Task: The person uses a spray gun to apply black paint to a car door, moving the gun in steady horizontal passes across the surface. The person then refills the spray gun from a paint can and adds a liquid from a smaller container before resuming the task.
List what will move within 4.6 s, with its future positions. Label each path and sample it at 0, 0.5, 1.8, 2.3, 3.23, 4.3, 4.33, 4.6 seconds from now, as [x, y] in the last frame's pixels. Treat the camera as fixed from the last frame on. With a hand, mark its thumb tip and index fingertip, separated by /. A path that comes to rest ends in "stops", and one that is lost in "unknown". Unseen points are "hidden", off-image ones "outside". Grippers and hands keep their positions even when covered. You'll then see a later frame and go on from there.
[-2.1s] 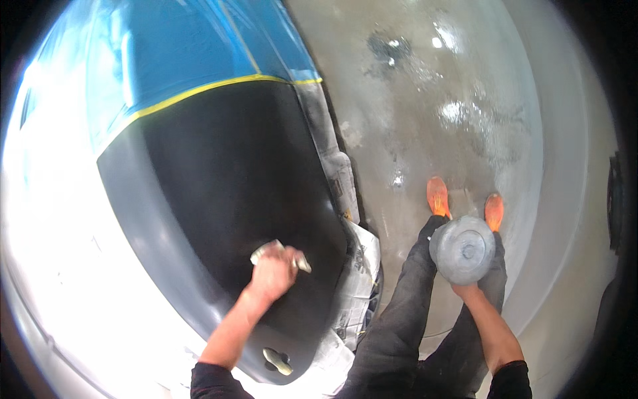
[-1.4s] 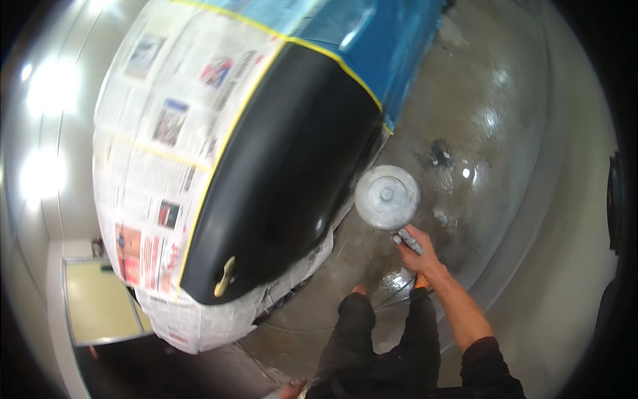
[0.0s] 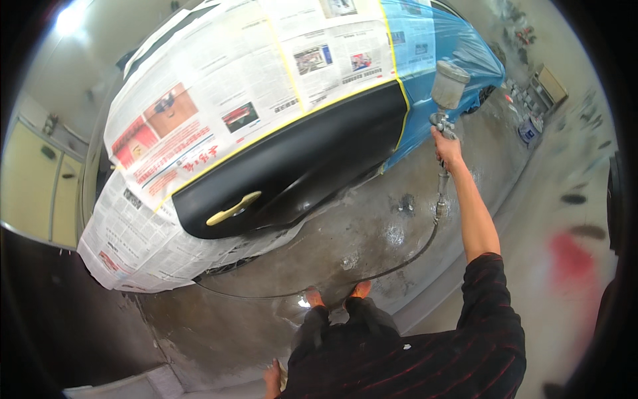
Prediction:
silver spray gun with paint cup and air hose: [446, 108] [320, 116] [270, 123] [390, 79] [407, 106] [214, 218] [208, 220] [192, 244]
small pale yellow wiping cloth: [283, 379] [289, 364] [287, 362] hidden hidden [288, 379] [288, 380] [282, 383]
left hand: [280, 360]/[273, 367] [278, 345]/[277, 352] [281, 348]/[280, 356] [299, 343]/[297, 354] [298, 354]/[302, 364] [270, 361]/[276, 367] stops
right hand: [432, 128]/[434, 137] [324, 151]/[339, 163] [273, 156]/[290, 165] [386, 105]/[395, 117] [401, 134]/[404, 142] [229, 252]/[235, 250] [225, 256]/[232, 254] [216, 274]/[222, 267]

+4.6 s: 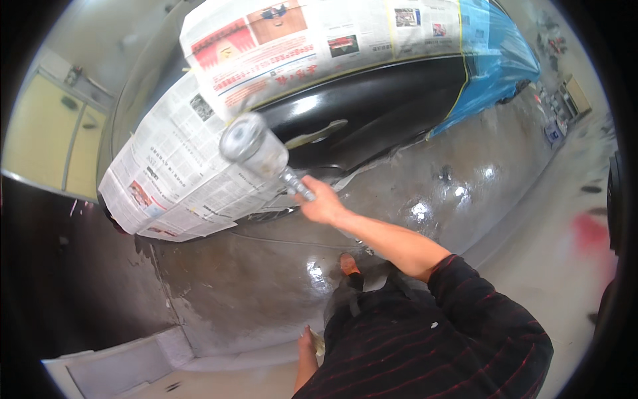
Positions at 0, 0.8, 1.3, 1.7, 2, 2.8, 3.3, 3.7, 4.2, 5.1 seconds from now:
silver spray gun with paint cup and air hose: [267, 160] [359, 186] [432, 142] [470, 123] [482, 120] [409, 207] [340, 239] [346, 234] [443, 156] [475, 126]
small pale yellow wiping cloth: [318, 344] [310, 342] [321, 341] [332, 348] [330, 350] [325, 356] [307, 354] [310, 319] [312, 238] [351, 226]
left hand: [306, 324]/[309, 331] [307, 319]/[302, 330] [324, 313]/[310, 324] [332, 320]/[317, 330] [329, 336]/[318, 347] [325, 333]/[313, 345] [301, 332]/[297, 343] [304, 300]/[303, 309] [312, 229]/[312, 234] [355, 218]/[351, 222]
right hand: [294, 195]/[300, 188] [384, 202]/[388, 190] [438, 162]/[441, 158] [461, 141]/[465, 145] [469, 133]/[471, 137] [401, 207]/[404, 199] [352, 232]/[352, 220] [357, 231]/[355, 218] [420, 170]/[420, 172] [460, 133]/[458, 139]

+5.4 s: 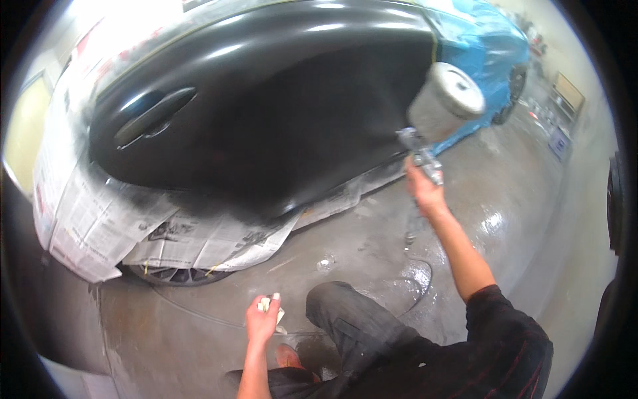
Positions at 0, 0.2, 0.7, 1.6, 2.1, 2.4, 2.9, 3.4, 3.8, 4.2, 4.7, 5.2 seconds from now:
silver spray gun with paint cup and air hose: [434, 118] [369, 139] [242, 221] [429, 131] [461, 126] [428, 147] [359, 213] [270, 271] [366, 203] [438, 151] [407, 183] [291, 266]
small pale yellow wiping cloth: [270, 309] [263, 314] [252, 316] [253, 318] [256, 322] [258, 324] [263, 317] [261, 323] [258, 325] [257, 330] [262, 329] [263, 330]
left hand: [274, 297]/[272, 303] [269, 301]/[268, 307] [254, 302]/[255, 308] [256, 304]/[257, 312] [260, 309]/[259, 316] [264, 309]/[262, 317] [271, 305]/[268, 313] [264, 309]/[262, 318] [262, 312]/[262, 321] [262, 317]/[261, 324] stops
right hand: [404, 162]/[407, 170] [351, 191]/[357, 191] [279, 256]/[281, 246] [409, 163]/[412, 168] [441, 148]/[441, 156] [410, 175]/[411, 176] [344, 243]/[343, 230] [300, 273]/[296, 261] [359, 227]/[357, 217] [417, 174]/[420, 178] [390, 206]/[391, 204] [313, 266]/[311, 256]

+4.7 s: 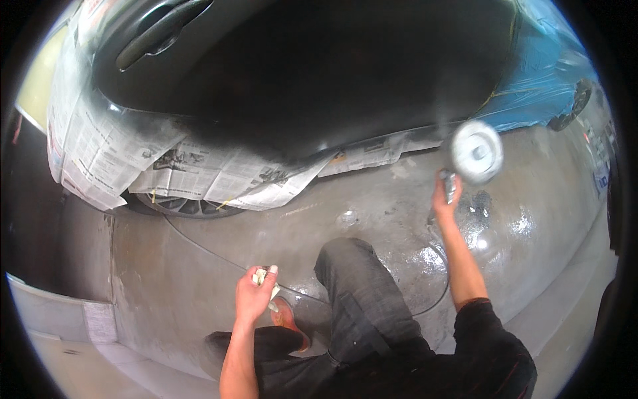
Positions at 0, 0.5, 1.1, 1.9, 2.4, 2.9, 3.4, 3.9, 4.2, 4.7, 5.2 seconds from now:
silver spray gun with paint cup and air hose: [467, 158] [317, 214] [441, 161] [424, 155] [317, 202] [393, 174] [490, 147] [473, 142] [510, 142] [572, 85] hidden
small pale yellow wiping cloth: [265, 280] [266, 281] [254, 289] [213, 309] [218, 306] [210, 312] [200, 320] [208, 303] [211, 293] [218, 285] [224, 295]
left hand: [276, 268]/[271, 275] [275, 268]/[271, 275] [262, 276]/[260, 284] [212, 290]/[220, 296] [219, 288]/[225, 294] [207, 295]/[211, 296] [196, 301]/[201, 305] [205, 285]/[212, 289] [210, 278]/[217, 283] [215, 269]/[225, 278] [214, 272]/[223, 278]
right hand: [442, 177]/[443, 175] [341, 220]/[342, 208] [427, 179]/[429, 175] [428, 177]/[432, 171] [346, 213]/[346, 199] [408, 194]/[411, 181] [480, 169]/[484, 169] [462, 168]/[460, 167] [491, 153]/[489, 157] [555, 88]/[553, 94] [563, 76]/[559, 80]

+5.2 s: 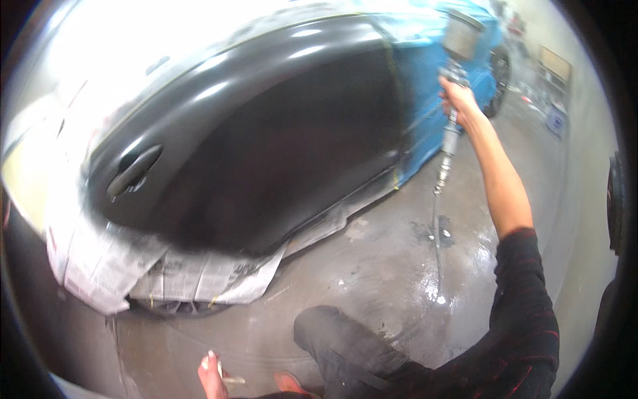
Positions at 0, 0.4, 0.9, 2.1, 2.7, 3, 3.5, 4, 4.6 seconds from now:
silver spray gun with paint cup and air hose: [458, 55] [306, 139] [216, 306] [138, 180] [71, 227] [101, 157] [82, 283] [43, 241] [256, 290]
small pale yellow wiping cloth: [219, 370] [223, 366] [214, 383] [216, 376] [215, 375] [217, 373] [215, 372] [216, 374] [214, 381]
left hand: [207, 353]/[216, 358] [214, 349]/[222, 354] [201, 367]/[212, 371] [204, 362]/[215, 365] [203, 357]/[214, 359] [204, 357]/[215, 359] [202, 355]/[214, 357] [201, 357]/[212, 360] [200, 363]/[211, 366]
right hand: [436, 78]/[436, 85] [325, 189]/[328, 186] [253, 294]/[246, 288] [188, 208]/[188, 194] [111, 231]/[118, 216] [136, 186]/[150, 166] [119, 284]/[118, 271] [81, 249]/[80, 231] [293, 293]/[287, 284]

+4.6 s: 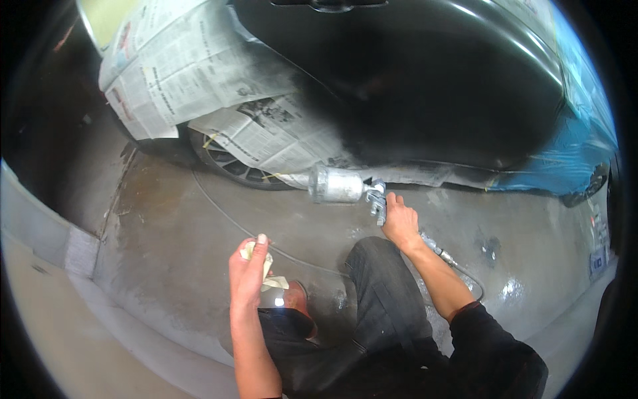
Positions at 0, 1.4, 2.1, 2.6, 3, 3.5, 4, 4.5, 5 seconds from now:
silver spray gun with paint cup and air hose: [354, 189] [381, 201] [516, 207] [395, 213] [514, 195] [472, 165] [575, 168] [499, 156] [321, 85]
small pale yellow wiping cloth: [263, 265] [285, 244] [247, 255] [218, 277] [237, 269] [262, 259] [273, 238] [183, 295] [161, 364]
left hand: [263, 235]/[269, 243] [290, 218]/[292, 226] [242, 219]/[247, 228] [208, 234]/[213, 241] [196, 265]/[194, 257] [239, 233]/[259, 242] [278, 235]/[280, 225] [168, 266]/[182, 275] [153, 322]/[166, 337]
right hand: [388, 214]/[390, 201] [414, 220]/[422, 206] [499, 220]/[504, 217] [414, 237]/[419, 224] [494, 212]/[495, 213] [455, 202]/[458, 193] [550, 177]/[547, 187] [459, 176]/[460, 177] [347, 105]/[359, 87]

